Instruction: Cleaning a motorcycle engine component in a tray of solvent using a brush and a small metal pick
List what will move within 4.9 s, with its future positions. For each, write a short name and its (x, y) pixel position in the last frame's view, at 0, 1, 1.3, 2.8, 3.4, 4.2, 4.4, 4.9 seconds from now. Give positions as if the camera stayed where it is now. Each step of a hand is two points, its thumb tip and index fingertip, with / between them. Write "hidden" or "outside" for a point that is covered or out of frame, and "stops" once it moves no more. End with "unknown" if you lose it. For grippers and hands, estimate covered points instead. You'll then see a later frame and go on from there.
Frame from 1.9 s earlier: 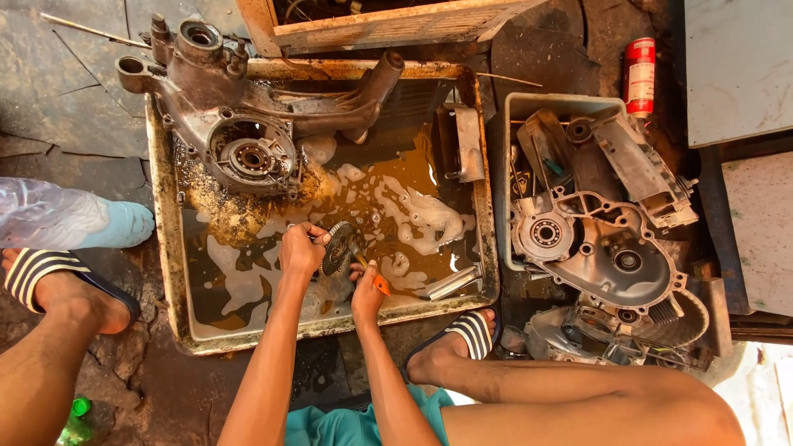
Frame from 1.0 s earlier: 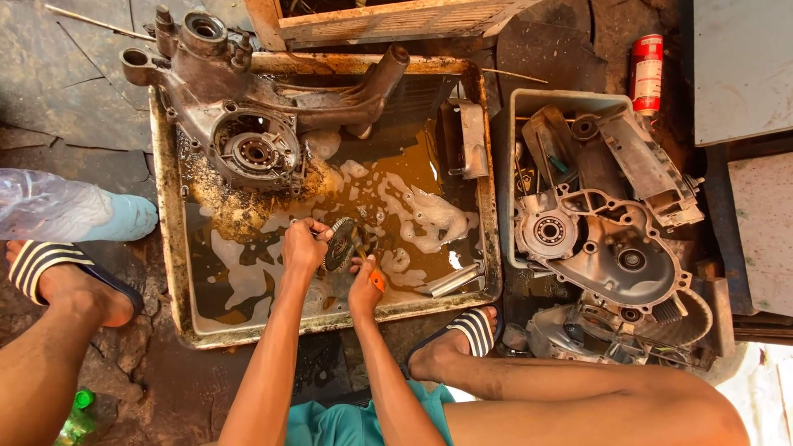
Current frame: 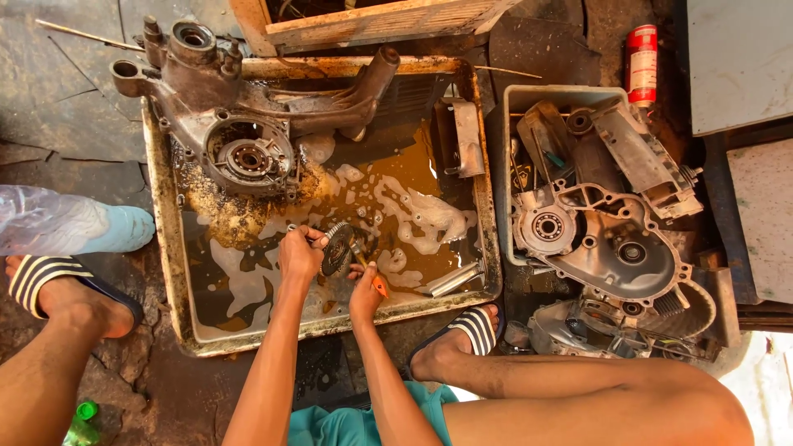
orange-handled brush: (370, 271) (367, 271) (366, 274) (364, 266) (353, 266) (361, 271) stops

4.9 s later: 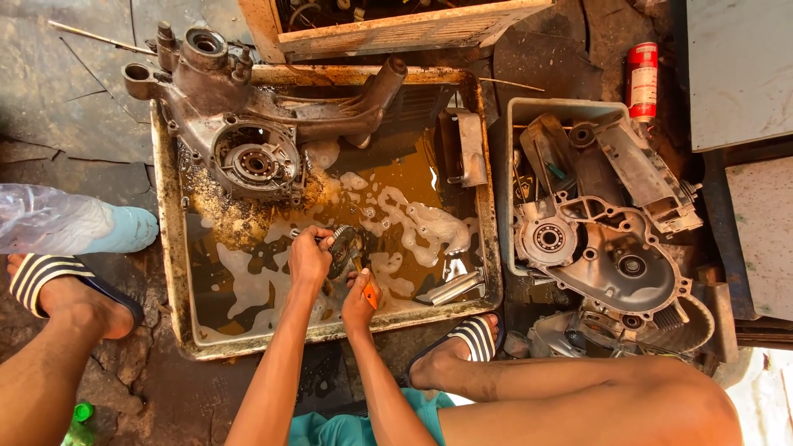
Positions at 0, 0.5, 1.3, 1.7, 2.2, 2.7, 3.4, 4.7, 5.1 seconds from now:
orange-handled brush: (363, 276) (364, 279) (364, 277) (361, 276) (362, 279) (366, 283) (378, 289) (370, 276) (364, 272)
right hand: (367, 270)/(347, 279) (366, 270)/(346, 279) (366, 269)/(345, 277) (366, 269)/(343, 275) (365, 272)/(345, 281) (369, 276)/(349, 287) (382, 282)/(361, 289) (372, 267)/(353, 273) (372, 267)/(346, 265)

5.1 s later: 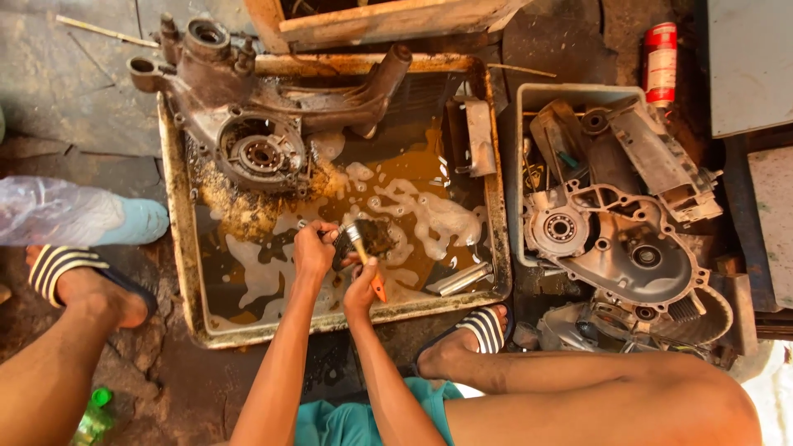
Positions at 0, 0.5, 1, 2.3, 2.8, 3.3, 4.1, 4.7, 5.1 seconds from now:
left hand: (334, 234)/(336, 232) (332, 233)/(334, 232) (333, 234)/(334, 234) (329, 235)/(331, 236) (331, 230)/(332, 232) (332, 229)/(335, 232) (333, 228)/(333, 234) (332, 239)/(327, 243) (340, 249)/(335, 246)

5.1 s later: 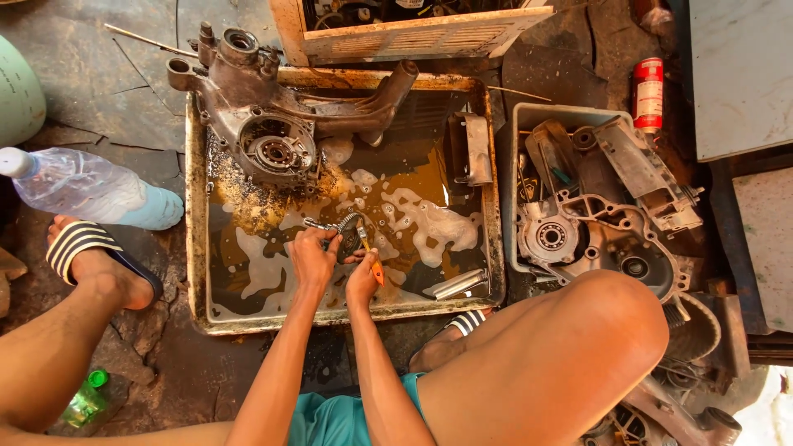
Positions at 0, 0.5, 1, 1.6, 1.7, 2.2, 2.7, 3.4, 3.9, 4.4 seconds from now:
metal gear on a shaft: (347, 237) (354, 237) (348, 232) (340, 227) (340, 226) (346, 221) stops
left hand: (339, 239)/(335, 236) (344, 237)/(341, 234) (338, 231)/(333, 226) (333, 233)/(330, 225) stops

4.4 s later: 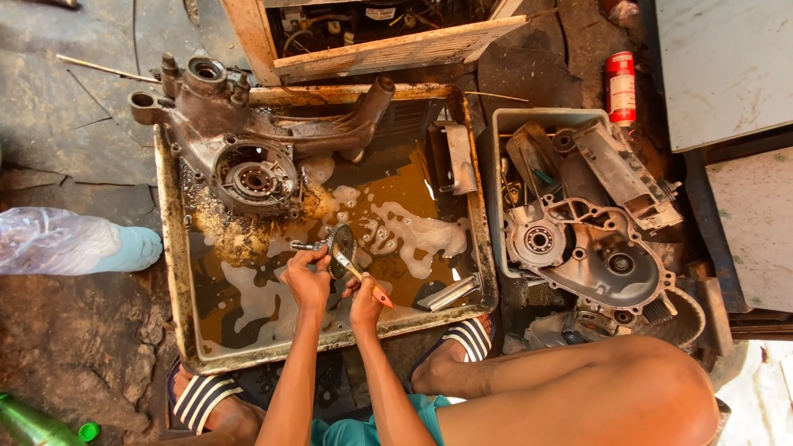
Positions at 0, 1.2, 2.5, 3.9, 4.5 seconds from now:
orange-handled brush: (363, 279) (369, 271) (370, 279) (369, 294) (366, 299)
right hand: (367, 273)/(349, 284) (373, 267)/(353, 276) (373, 270)/(353, 280) (371, 286)/(356, 301) (368, 290)/(353, 305)

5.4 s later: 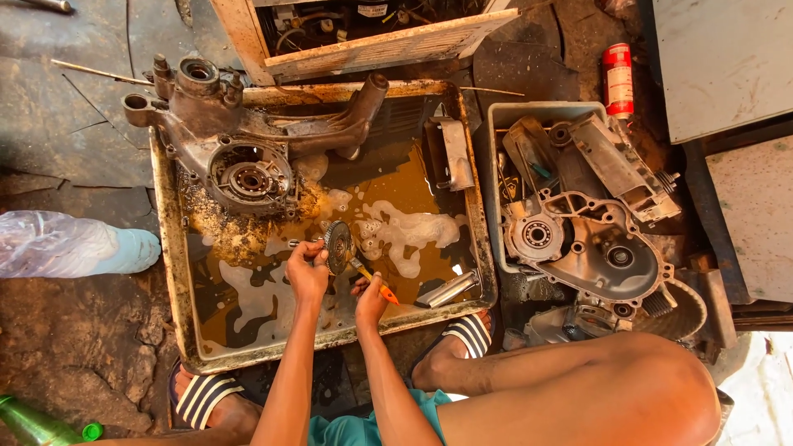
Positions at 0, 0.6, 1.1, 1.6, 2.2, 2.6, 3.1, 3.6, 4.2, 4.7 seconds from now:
right hand: (376, 271)/(356, 283) (373, 273)/(351, 280) (377, 270)/(353, 278) (368, 267)/(348, 277) (364, 269)/(346, 281) (364, 264)/(347, 274) (372, 265)/(350, 275) (388, 270)/(370, 279) (365, 263)/(343, 273) (369, 265)/(352, 277)

